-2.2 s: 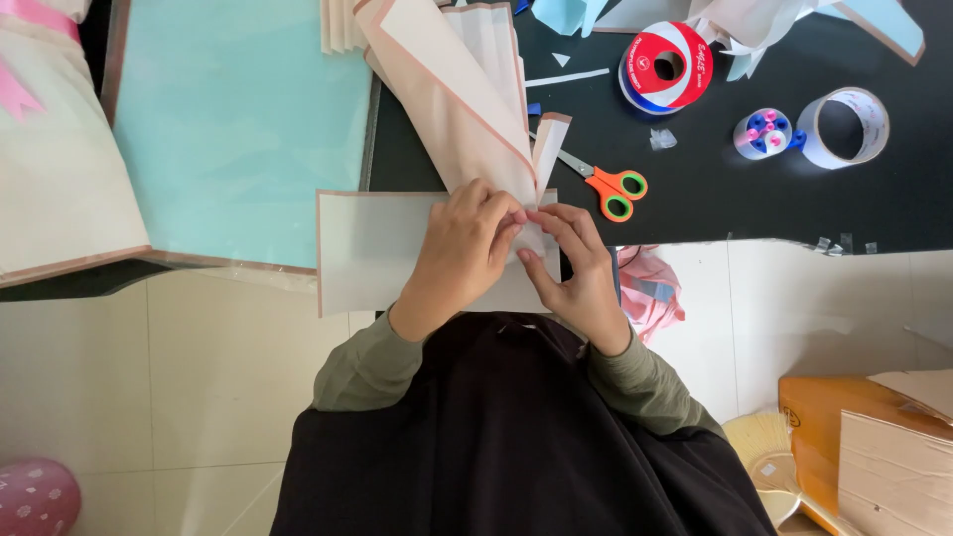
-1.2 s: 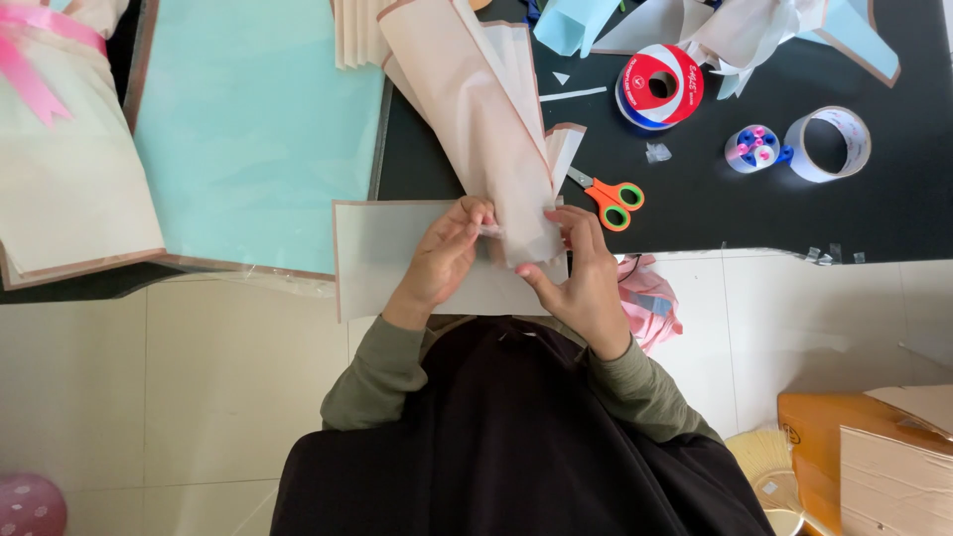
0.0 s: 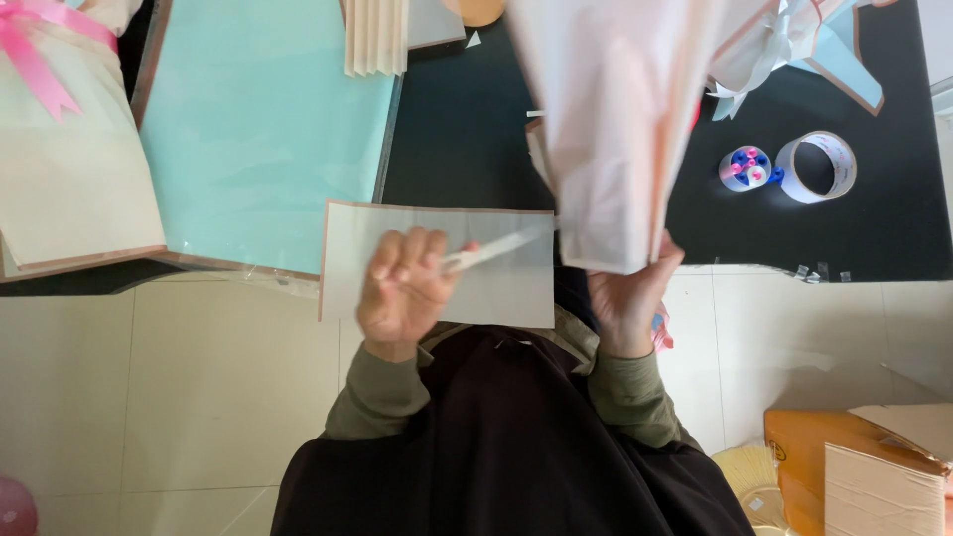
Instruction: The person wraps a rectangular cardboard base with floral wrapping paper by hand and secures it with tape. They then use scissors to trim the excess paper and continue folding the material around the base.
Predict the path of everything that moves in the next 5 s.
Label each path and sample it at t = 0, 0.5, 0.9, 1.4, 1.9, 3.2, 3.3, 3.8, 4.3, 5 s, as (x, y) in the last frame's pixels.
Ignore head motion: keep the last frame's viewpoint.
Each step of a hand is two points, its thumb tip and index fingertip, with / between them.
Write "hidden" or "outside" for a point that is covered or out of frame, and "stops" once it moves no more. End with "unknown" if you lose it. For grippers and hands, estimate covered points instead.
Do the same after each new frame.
cardboard base wrapped in cream paper: (610, 164) (595, 165) (592, 177) (562, 192) (551, 188) (607, 222) (610, 217) (672, 213) (641, 208) (504, 135)
large cream wrapping sheet with brown border: (610, 112) (600, 119) (583, 124) (523, 123) (513, 122) (567, 132) (582, 127) (727, 120) (682, 131) (417, 103)
small pleated paper fan: (539, 152) (518, 161) (504, 168) hidden hidden hidden hidden (559, 216) (554, 212) (470, 198)
strip of clear tape: (499, 247) (487, 252) (520, 253) (518, 269) (513, 269) (542, 299) (544, 296) (551, 275) (551, 282) hidden
left hand: (379, 284)/(382, 282) (352, 262)/(362, 249) (499, 273)/(497, 214) (529, 276)/(509, 266) (514, 271)/(514, 272) (533, 303)/(522, 311) (534, 301)/(524, 315) (516, 276)/(508, 298) (521, 305)/(520, 267) (491, 224)/(465, 191)
right hand: (664, 232)/(632, 197) (653, 240)/(603, 207) (654, 251)/(609, 230) (627, 256)/(601, 218) (609, 255)/(586, 226) (653, 312)/(656, 259) (659, 308)/(655, 256) (701, 284)/(656, 234) (686, 258)/(628, 239) (583, 215)/(564, 189)

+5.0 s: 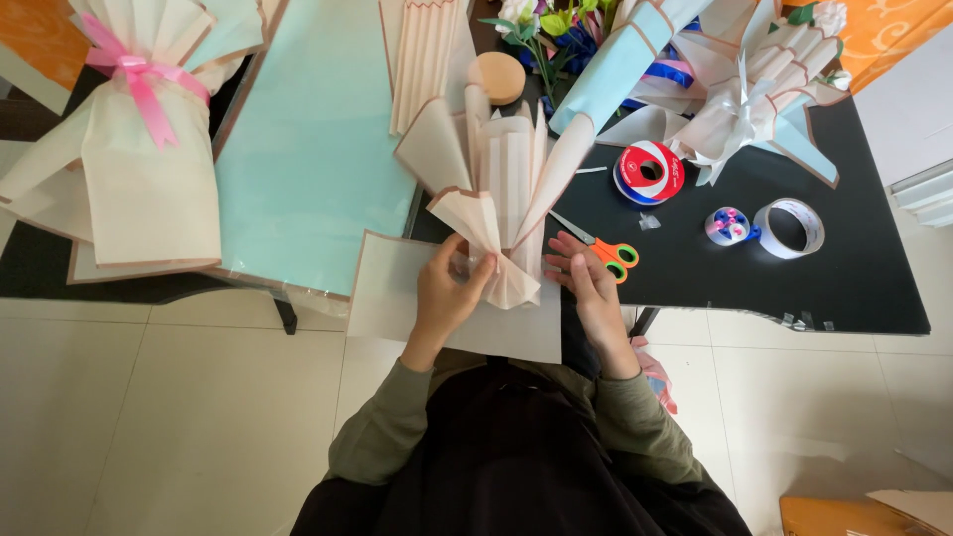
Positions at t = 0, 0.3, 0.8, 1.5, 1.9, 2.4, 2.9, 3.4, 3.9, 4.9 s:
cardboard base wrapped in cream paper: (511, 186) (518, 160) (512, 179) (510, 164) (516, 166) (506, 212) (514, 214) (511, 212) (519, 206) (522, 212)
large cream wrapping sheet with brown border: (439, 156) (432, 145) (443, 158) (448, 159) (451, 152) (443, 163) (450, 163) (443, 174) (460, 159) (458, 165)
small pleated paper fan: (479, 235) (502, 230) (499, 242) (514, 229) (530, 233) (572, 224) (630, 220) (620, 226) stops
strip of clear tape: hidden hidden hidden hidden (497, 267) (446, 258) (475, 256) (470, 267) (476, 276) (464, 270)
left hand: (497, 259)/(474, 232) (499, 259)/(464, 218) (500, 269)/(499, 279) (515, 277)/(511, 284) (495, 266)/(495, 283) (423, 253)/(438, 265) (469, 269)/(471, 274) (468, 272)/(468, 286) (454, 262)/(461, 280) (420, 252)/(437, 267)
right hand: (578, 257)/(562, 235) (561, 275)/(566, 239) (526, 275)/(528, 272) (515, 270)/(529, 255) (538, 253)/(532, 257) (574, 243)/(561, 241) (618, 248)/(653, 220) (478, 307)/(491, 266) (488, 294)/(502, 258) (503, 294)/(516, 267)

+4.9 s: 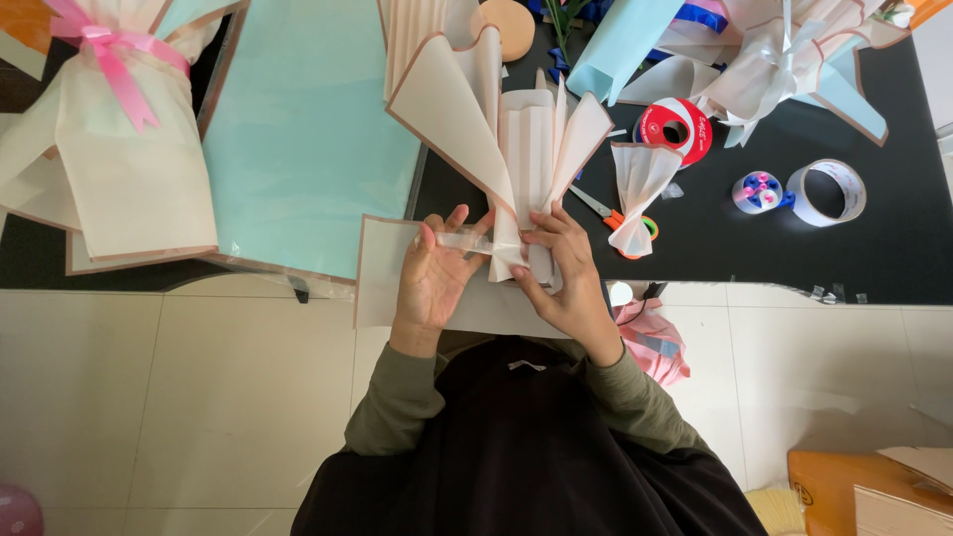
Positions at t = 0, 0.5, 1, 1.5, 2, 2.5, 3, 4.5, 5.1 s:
cardboard base wrapped in cream paper: (532, 179) (552, 174) (484, 170) (473, 164) (501, 133) stops
large cream wrapping sheet with brown border: (459, 127) (499, 139) (551, 148) (537, 149) (570, 132) stops
strip of clear tape: (469, 243) (510, 259) (455, 231) (507, 279) (559, 315) (601, 299) (622, 304) (697, 176) (728, 201)
crumpled wad of clear tape: (672, 191) (672, 191) (672, 191) (672, 191) (672, 191) (672, 191) (672, 191) (672, 191) (730, 201)
left hand: (421, 225)/(440, 241) (507, 281)/(499, 294) (398, 242)/(423, 247) (467, 267)/(462, 252) (551, 312)/(529, 288) (581, 336)/(601, 313) (602, 328)/(625, 301) (687, 223)/(708, 179) (722, 213)/(738, 188)
right hand: (512, 268)/(525, 238) (536, 253)/(539, 240) (588, 224)/(580, 231) (553, 215)/(582, 171) (564, 311)/(559, 316) (613, 306)/(615, 301) (595, 327)/(625, 309) (683, 177)/(693, 175) (754, 213)/(750, 191)

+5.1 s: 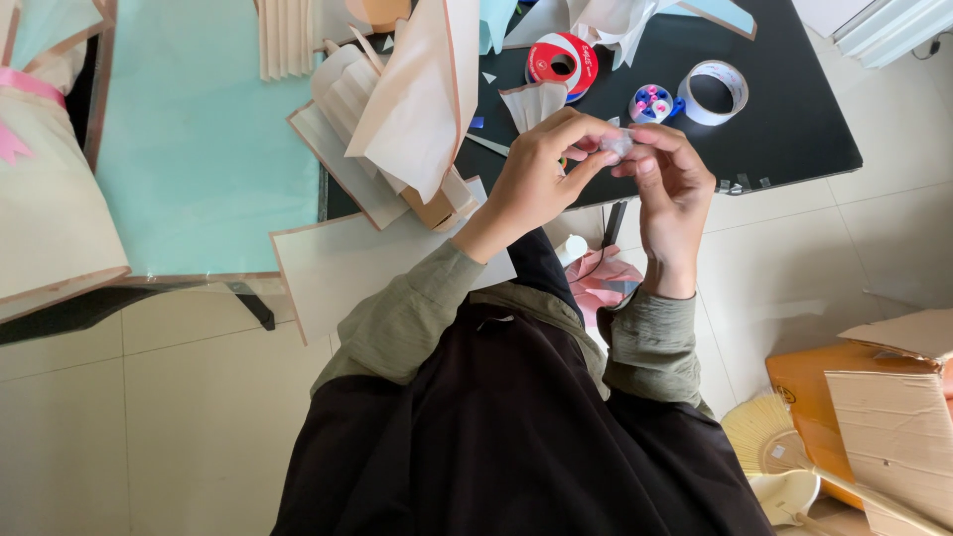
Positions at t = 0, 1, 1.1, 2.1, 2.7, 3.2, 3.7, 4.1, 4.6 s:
cardboard base wrapped in cream paper: (354, 116) (354, 116) (354, 116) (354, 116) (354, 116) (354, 116) (377, 147) (429, 127) (397, 160)
large cream wrapping sheet with brown border: (417, 101) (417, 101) (417, 101) (417, 101) (417, 101) (417, 101) (451, 110) (525, 66) (471, 96)
small rectangular wrapping sheet: (380, 261) (380, 261) (380, 261) (380, 261) (380, 261) (380, 261) (390, 280) (376, 234) (293, 226)
strip of clear tape: (618, 144) (608, 183) (605, 183) hidden hidden hidden hidden hidden hidden
crumpled wad of clear tape: (618, 144) (609, 182) (606, 182) hidden hidden hidden hidden hidden hidden
left hand: (614, 157)/(621, 130) (598, 189)/(601, 173) (597, 183)/(600, 170) (560, 273)/(562, 241) (534, 274)/(538, 258) (478, 295)/(468, 290) (457, 281)/(426, 247) (438, 237)/(405, 199) (463, 280)/(432, 206)
right hand: (644, 151)/(636, 131) (598, 189)/(612, 163) (598, 188)/(645, 145) outside outside (503, 195)/(508, 137) (455, 245)/(488, 153) (496, 227)/(564, 123) (462, 274)/(512, 165)

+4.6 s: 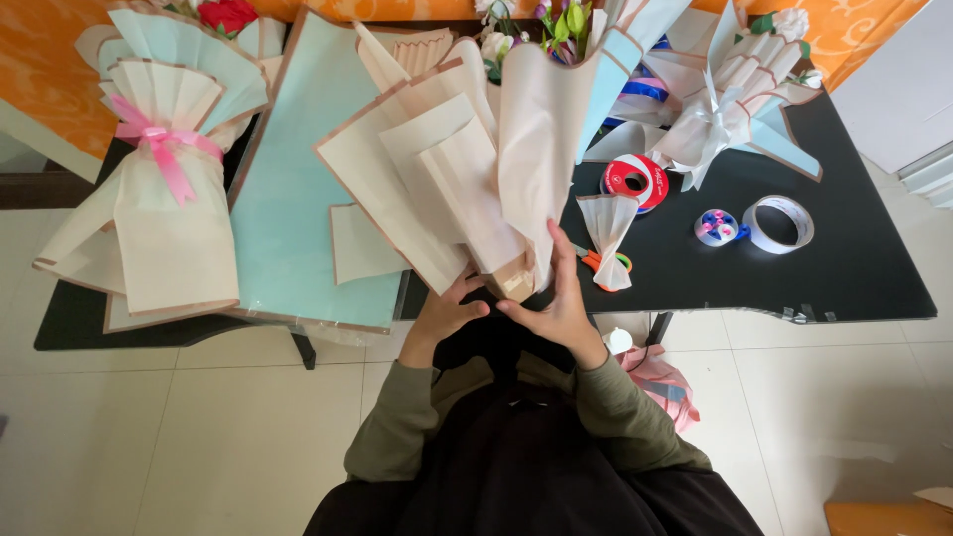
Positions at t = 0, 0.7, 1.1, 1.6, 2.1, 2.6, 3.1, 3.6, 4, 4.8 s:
cardboard base wrapped in cream paper: (469, 194) (446, 191) (447, 189) (456, 193) (466, 230) (474, 238) (493, 215) (493, 215) (490, 211) (504, 217)
large cream wrapping sheet with brown border: (539, 149) (539, 195) (543, 198) (525, 196) (461, 201) (471, 205) (450, 207) (445, 213) (440, 216) (453, 215)
left hand: (500, 316)/(484, 247) (484, 291)/(483, 277) (483, 294)/(489, 284) (483, 278)/(475, 281) (367, 272)/(450, 288) (488, 298)/(492, 300) (485, 289)/(492, 284) (491, 299)/(498, 291) (494, 298)/(492, 300) (472, 302)/(475, 289)
right hand: (502, 306)/(561, 218) (534, 266)/(560, 226) (537, 269)/(572, 223) (529, 252)/(555, 206) (512, 245)/(539, 186) (518, 256)/(556, 202) (497, 288)/(498, 278) (499, 289)/(498, 282) (504, 287)/(499, 286) (513, 302)/(537, 264)

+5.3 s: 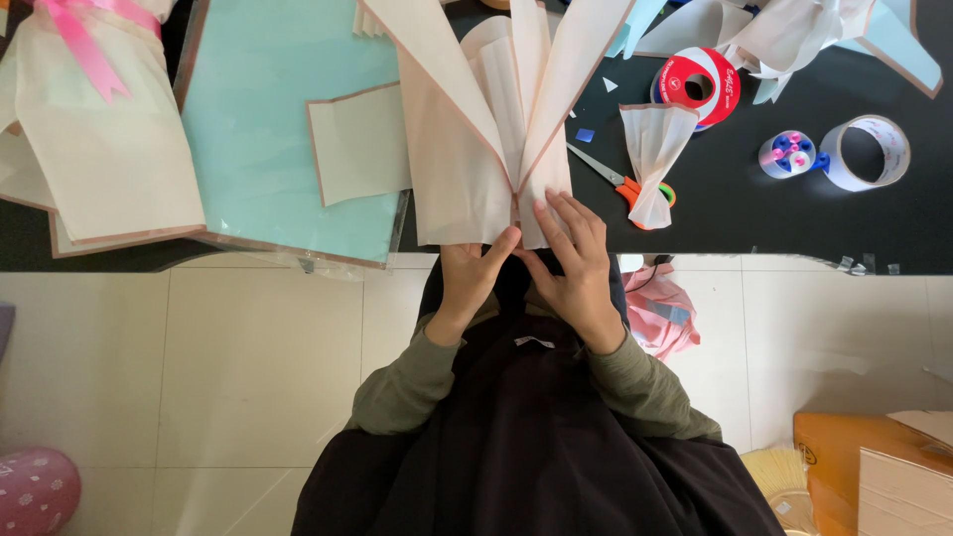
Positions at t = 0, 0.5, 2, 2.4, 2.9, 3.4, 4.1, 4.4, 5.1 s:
large cream wrapping sheet with brown border: (454, 127) (428, 118) (550, 94) (531, 99) (536, 97) (539, 92) (512, 97) (494, 95) (547, 84)
left hand: (526, 235)/(480, 187) (463, 213)/(466, 208) (516, 205)/(502, 178) (477, 204)/(412, 166) (524, 228)/(497, 166) (526, 222)/(502, 162) (538, 237)/(506, 163) (545, 229)/(522, 156) (549, 219)/(546, 158)
right hand: (514, 244)/(538, 199) (516, 234)/(524, 197) (550, 243)/(550, 245) (537, 228)/(532, 229) (540, 229)/(536, 231) (544, 216)/(544, 221) (548, 223)/(548, 224) (542, 223)/(542, 223) (565, 216)/(564, 221)

